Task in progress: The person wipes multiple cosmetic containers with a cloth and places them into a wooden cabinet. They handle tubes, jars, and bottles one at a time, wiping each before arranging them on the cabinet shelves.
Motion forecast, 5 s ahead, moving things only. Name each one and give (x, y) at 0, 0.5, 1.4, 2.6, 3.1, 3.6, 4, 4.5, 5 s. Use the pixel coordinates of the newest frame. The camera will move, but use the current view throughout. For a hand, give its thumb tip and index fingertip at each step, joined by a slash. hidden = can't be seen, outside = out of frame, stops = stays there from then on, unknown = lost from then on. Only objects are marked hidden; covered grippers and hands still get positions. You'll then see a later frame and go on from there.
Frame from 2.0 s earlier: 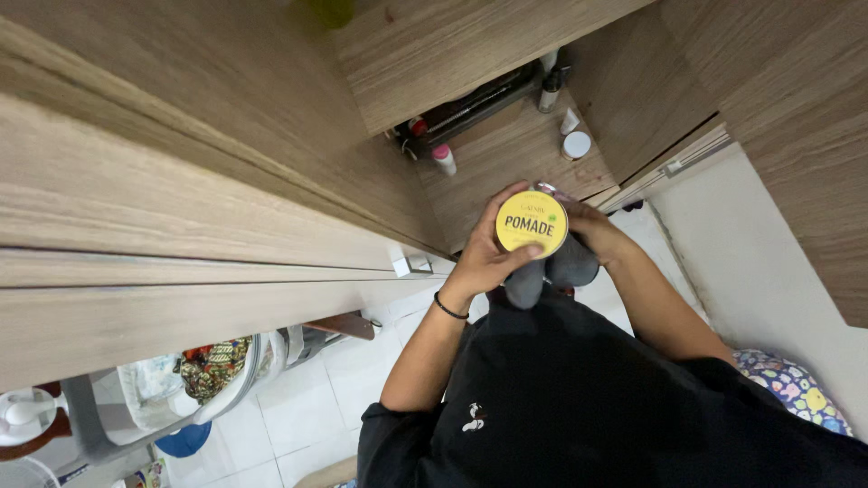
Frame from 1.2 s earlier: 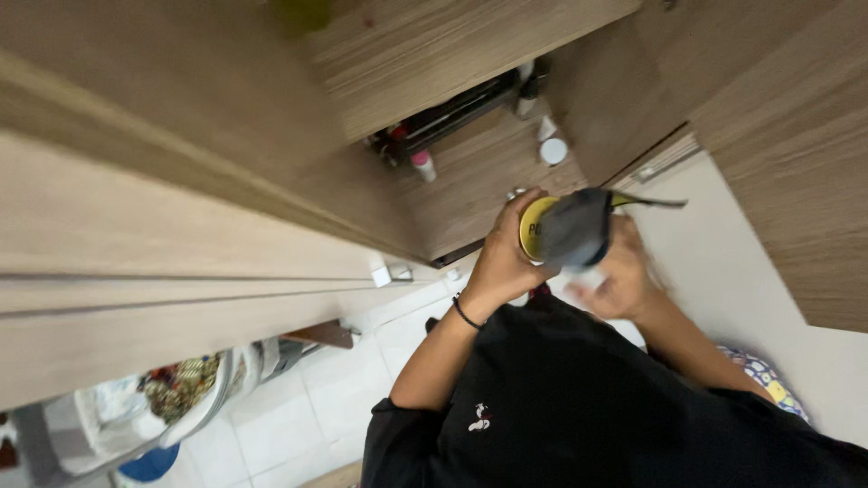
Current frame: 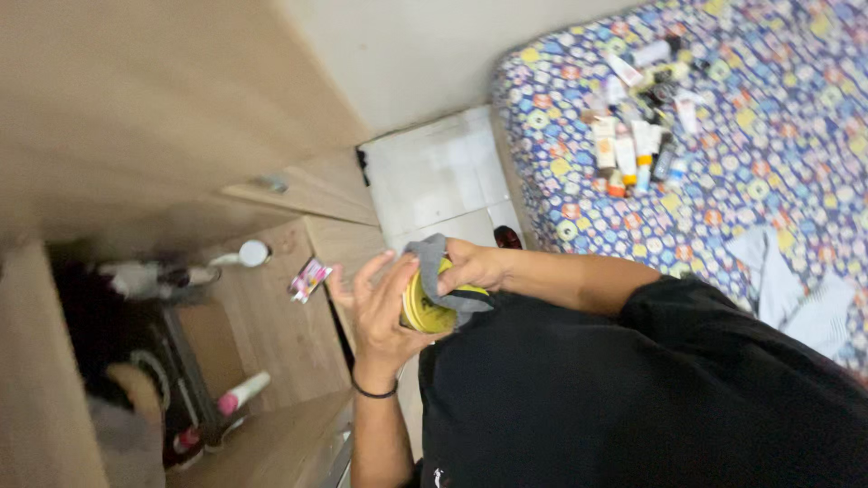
yellow pomade tin: (426, 306) (459, 256) (422, 244) (267, 309) outside outside outside outside outside
grey and yellow cloth: (445, 278) (517, 228) (482, 216) (199, 452) (271, 307) (284, 275) (284, 285) (286, 288) (292, 285)
left hand: (461, 318)/(415, 264) (515, 264)/(468, 208) (461, 270)/(432, 257) (241, 424)/(114, 445) outside outside outside outside outside
right hand: (439, 290)/(406, 268) (472, 213)/(446, 223) (453, 257)/(442, 243) (263, 306)/(236, 311) (298, 228)/(311, 237) (317, 208)/(325, 213) (319, 221)/(328, 226) stops

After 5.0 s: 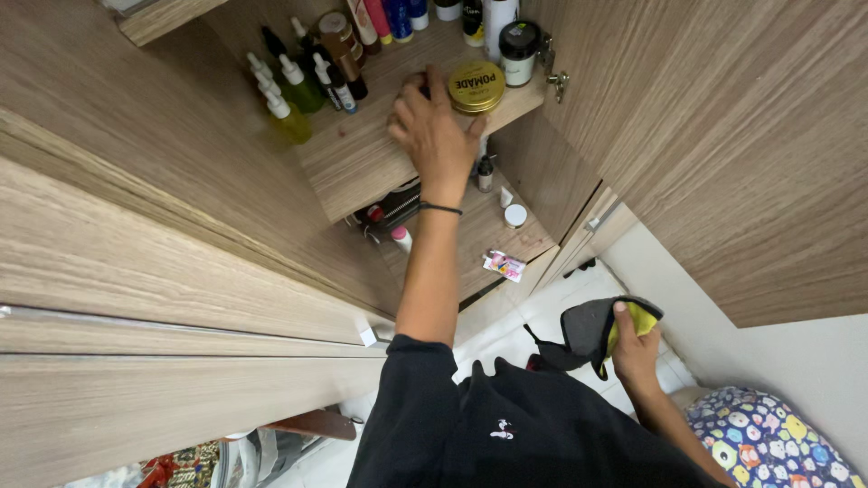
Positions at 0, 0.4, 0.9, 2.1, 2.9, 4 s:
grey and yellow cloth: (599, 329) (602, 325) (580, 286) (477, 260) (455, 283) (455, 283)
dark blue jar: (425, 85) (445, 107) stops
large cream tube with brown cap: outside outside outside outside (760, 485) (697, 405)
left hand: (481, 123)/(435, 74) (497, 150)/(470, 111) (545, 270)/(548, 259) (531, 297)/(524, 268) (602, 372)/(603, 356) (674, 398)/(666, 393)
right hand: (621, 307)/(615, 311) (636, 306)/(629, 313) (585, 319)/(572, 303) (665, 422)/(664, 421) (716, 484)/outside (655, 420)/(650, 410)

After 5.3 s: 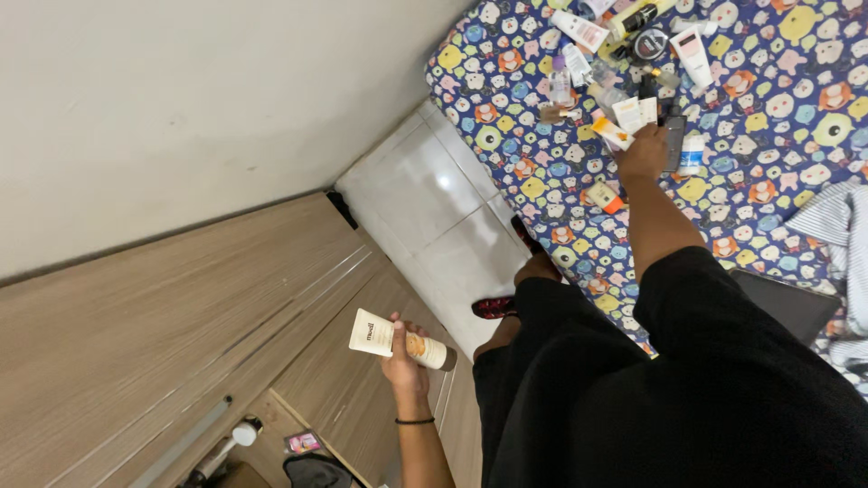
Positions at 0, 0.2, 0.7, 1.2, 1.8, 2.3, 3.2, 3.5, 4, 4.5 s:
grey and yellow cloth: (320, 473) (320, 473) (320, 473) (320, 473) (320, 473) (320, 473) (320, 473) (320, 473) outside (276, 456)
large cream tube with brown cap: (401, 342) (398, 354) (319, 448) outside outside outside outside outside outside outside
white tube with orange end and cap: (612, 133) (580, 138) (350, 357) outside (205, 412) (206, 419) outside outside stops
white tube with orange cap: (628, 117) (593, 126) (378, 330) (193, 469) outside stops
left hand: (400, 324)/(398, 314) (399, 330)/(394, 320) (348, 382)/(343, 361) outside (209, 445)/(203, 444) (213, 434)/(202, 451) (302, 481)/outside outside outside outside
right hand: (618, 146)/(641, 127) (577, 153)/(600, 138) (397, 333)/(388, 312) (244, 439)/(243, 419) (244, 392)/(243, 372) (241, 393)/(231, 390) (218, 464)/(210, 453) outside (259, 470)/(245, 470) (250, 452)/(252, 441)

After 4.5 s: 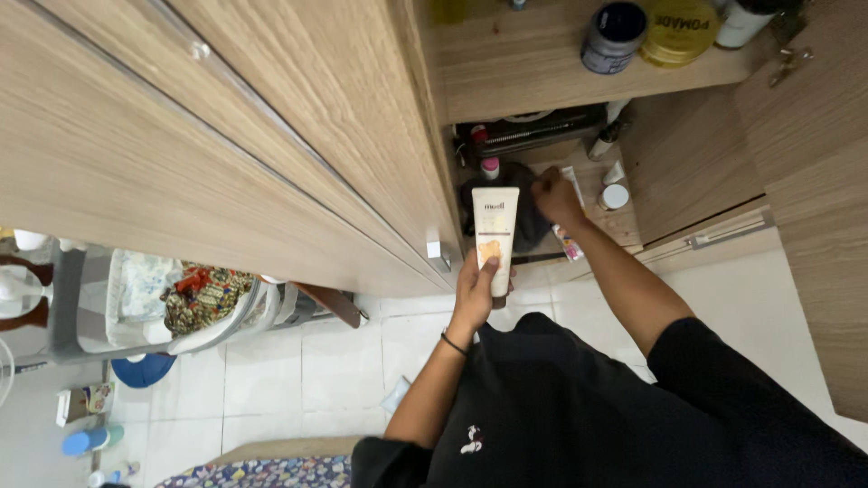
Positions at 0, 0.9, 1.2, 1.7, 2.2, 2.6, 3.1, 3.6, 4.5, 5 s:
grey and yellow cloth: (522, 206) (586, 237) (560, 281) (560, 274) (655, 192) (660, 208) (607, 224) (634, 261) (589, 263) (653, 276)
large cream tube with brown cap: (494, 241) (610, 179) (614, 210) (594, 200) (630, 213) (640, 203) (650, 267) (585, 241) (553, 205) (587, 199)
left hand: (492, 257)/(501, 254) (561, 256)/(576, 232) (558, 235)/(585, 225) (557, 233)/(578, 222) (611, 268)/(602, 243) (588, 233)/(593, 249) (568, 236)/(582, 244) (606, 250)/(616, 222) (535, 166)/(546, 158) (537, 144)/(555, 139)
right hand: (536, 183)/(541, 184) (600, 253)/(594, 226) (586, 288)/(582, 285) (565, 283)/(564, 267) (693, 181)/(676, 168) (697, 204)/(650, 181) (606, 225)/(587, 208) (599, 229)/(591, 211) (566, 240)/(572, 225) (635, 233)/(631, 210)

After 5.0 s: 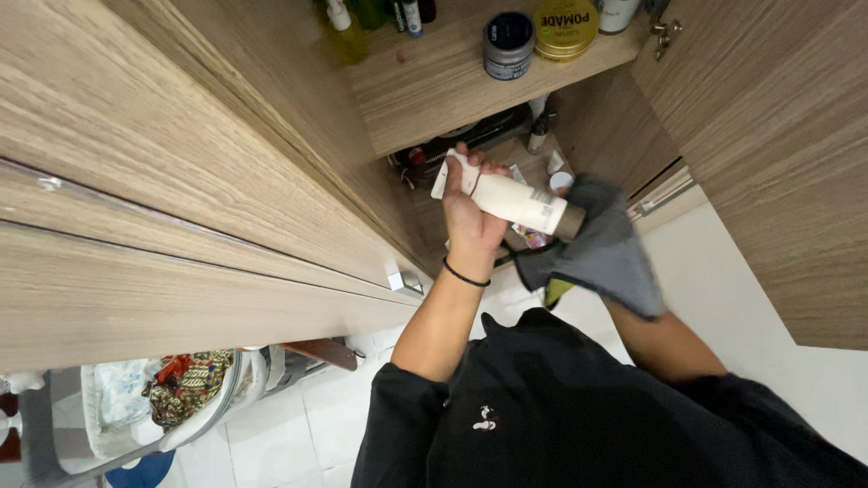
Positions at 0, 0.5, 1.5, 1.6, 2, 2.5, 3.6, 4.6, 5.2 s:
grey and yellow cloth: (599, 251) (579, 268) (502, 203) (502, 203) (502, 203) (502, 203) (502, 203) (457, 210) (503, 165)
large cream tube with brown cap: (507, 198) (509, 202) (470, 168) (474, 140) outside outside hidden hidden hidden
white tube with orange end and cap: (449, 243) (449, 243) (449, 243) (449, 243) hidden hidden hidden (448, 233) (468, 177)
left hand: (448, 158)/(463, 150) (466, 173)/(485, 158) (504, 190)/(475, 141) (509, 166)/(478, 116) outside outside outside (450, 241)/(444, 237) (476, 194)/(471, 179)
right hand: (563, 218)/(556, 196) (552, 250)/(548, 221) (524, 164)/(524, 145) (528, 134)/(526, 114) outside (624, 63)/(621, 54) (602, 113)/(600, 107) (483, 193)/(484, 179) (500, 208)/(494, 180)

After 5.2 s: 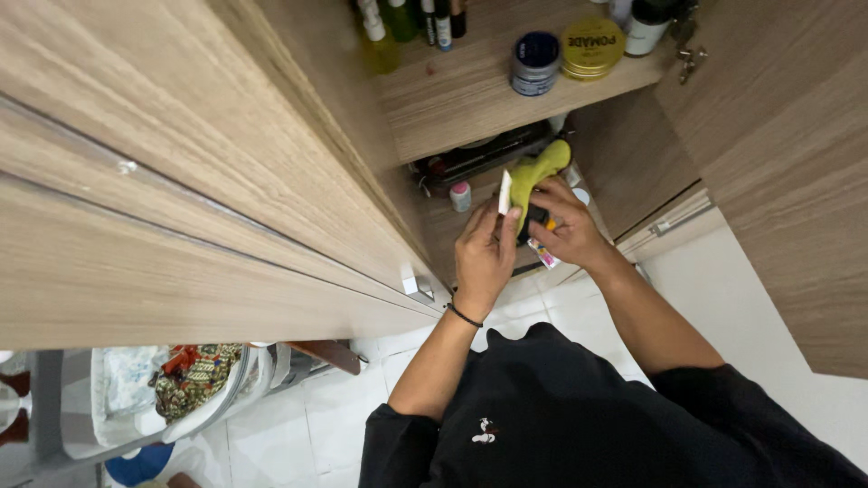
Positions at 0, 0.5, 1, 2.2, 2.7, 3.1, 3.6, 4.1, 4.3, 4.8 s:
grey and yellow cloth: (534, 183) (521, 197) (541, 187) (644, 157) (533, 183) (528, 207) (565, 228) (549, 249) (554, 182) (508, 261)
white tube with orange end and cap: (505, 194) (580, 173) (580, 191) (569, 182) (589, 176) (580, 168) (549, 206) (539, 188) (574, 208) (510, 172)
left hand: (511, 210)/(506, 196) (565, 234)/(545, 211) (557, 232)/(549, 202) (549, 239)/(542, 207) (560, 244)/(555, 201) (552, 245)/(543, 222) (543, 224)/(536, 214) (531, 204)/(534, 184) (555, 229)/(570, 205) (500, 186)/(490, 172)
right hand: (530, 224)/(526, 198) (584, 189)/(598, 154) (568, 218)/(562, 199) (724, 148)/(664, 117) (586, 209)/(589, 185) (549, 222)/(544, 197) (542, 238)/(565, 198) (586, 200)/(563, 195) (572, 195)/(556, 192) (502, 196)/(500, 179)

